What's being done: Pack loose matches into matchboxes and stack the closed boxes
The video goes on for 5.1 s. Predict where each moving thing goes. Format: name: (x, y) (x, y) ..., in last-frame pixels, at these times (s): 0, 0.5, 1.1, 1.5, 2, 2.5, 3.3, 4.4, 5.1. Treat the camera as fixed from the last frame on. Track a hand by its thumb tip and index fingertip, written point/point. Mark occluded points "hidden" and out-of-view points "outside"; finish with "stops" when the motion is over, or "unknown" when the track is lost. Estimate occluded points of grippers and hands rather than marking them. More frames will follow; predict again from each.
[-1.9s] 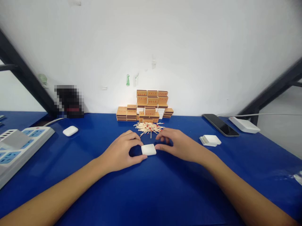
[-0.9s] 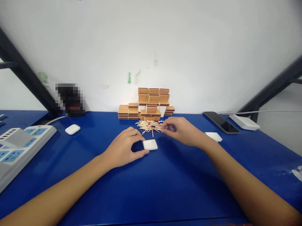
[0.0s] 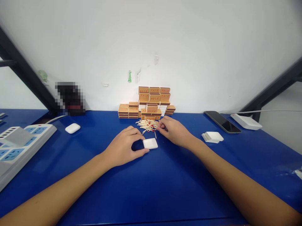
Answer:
right hand: (159, 127)/(160, 129) (165, 128)/(166, 131) (163, 132)/(166, 134) (164, 130)/(166, 133) (163, 130)/(166, 132) (164, 131)/(164, 134) (166, 133)/(167, 135) (163, 132)/(165, 135) (157, 131)/(163, 135)

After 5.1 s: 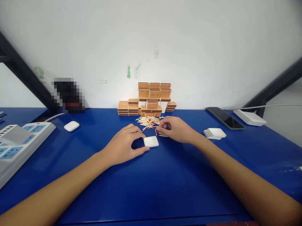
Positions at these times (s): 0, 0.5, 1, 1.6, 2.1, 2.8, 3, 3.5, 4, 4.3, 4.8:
small bunch of red-tipped matches: (162, 134) (162, 134) (162, 134) (163, 135) (163, 135) (161, 137) (161, 136) (147, 138) (151, 142) (151, 144) (151, 146)
right hand: (157, 129)/(163, 133) (158, 130)/(163, 134) (160, 132)/(168, 134) (161, 131)/(171, 136) (166, 134)/(159, 136) (162, 137)/(165, 138) (165, 139)/(166, 140) (146, 139)/(150, 141) (153, 141)/(154, 143) (150, 143)/(151, 145) (154, 145)/(153, 146)

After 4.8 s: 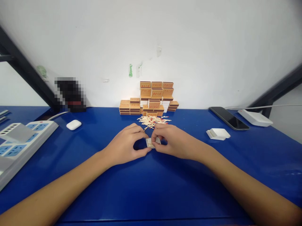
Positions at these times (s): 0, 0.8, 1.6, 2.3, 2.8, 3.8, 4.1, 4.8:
right hand: (155, 144)/(155, 146) (158, 143)/(159, 147) (159, 137)/(161, 139) (152, 126)/(153, 128) (156, 141)/(158, 143) (167, 128)/(166, 130) (156, 138)/(157, 142) (158, 131)/(158, 132)

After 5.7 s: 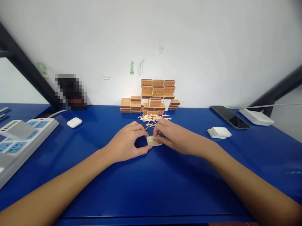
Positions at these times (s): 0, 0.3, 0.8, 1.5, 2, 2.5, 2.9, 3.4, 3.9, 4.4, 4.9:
red-tipped wooden match: hidden hidden hidden (165, 131) (156, 141) hidden hidden hidden hidden hidden hidden
right hand: (154, 138)/(156, 139) (154, 138)/(155, 141) (163, 129)/(165, 133) (169, 131)/(171, 133) (158, 139)/(160, 142) (169, 124)/(171, 126) (167, 131)/(170, 132) (173, 126)/(174, 128) (171, 125)/(171, 125) (168, 127)/(173, 129) (173, 125)/(176, 130)

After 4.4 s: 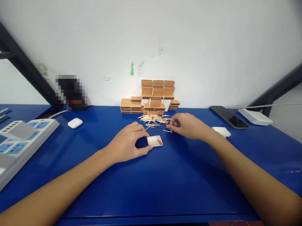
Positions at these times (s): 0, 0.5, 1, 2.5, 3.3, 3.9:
a few red-tipped matches: (169, 127) (173, 129) (173, 128) (156, 135) hidden hidden
small bunch of red-tipped matches: hidden hidden hidden hidden (154, 125) (160, 132)
right hand: (168, 127)/(173, 129) (173, 125)/(176, 130) (175, 128)/(176, 130) (159, 133)/(161, 138) (151, 127)/(153, 125) (165, 129)/(164, 130)

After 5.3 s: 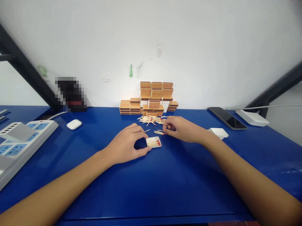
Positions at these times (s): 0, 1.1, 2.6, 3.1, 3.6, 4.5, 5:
white matchbox tray: (154, 143) (154, 142) (158, 150) (148, 136) (150, 137) (150, 139) (150, 140)
left hand: (151, 148)/(151, 140) (151, 148)/(151, 140) (154, 156)/(153, 149) (152, 144)/(140, 140) (153, 149)/(150, 145) (152, 145)/(147, 139) (151, 146)/(149, 140)
right hand: (166, 130)/(167, 133) (160, 130)/(162, 132) (150, 130)/(151, 133) (156, 131)/(160, 136) (152, 131)/(156, 136) (154, 136)/(150, 139) (153, 141)/(151, 144)

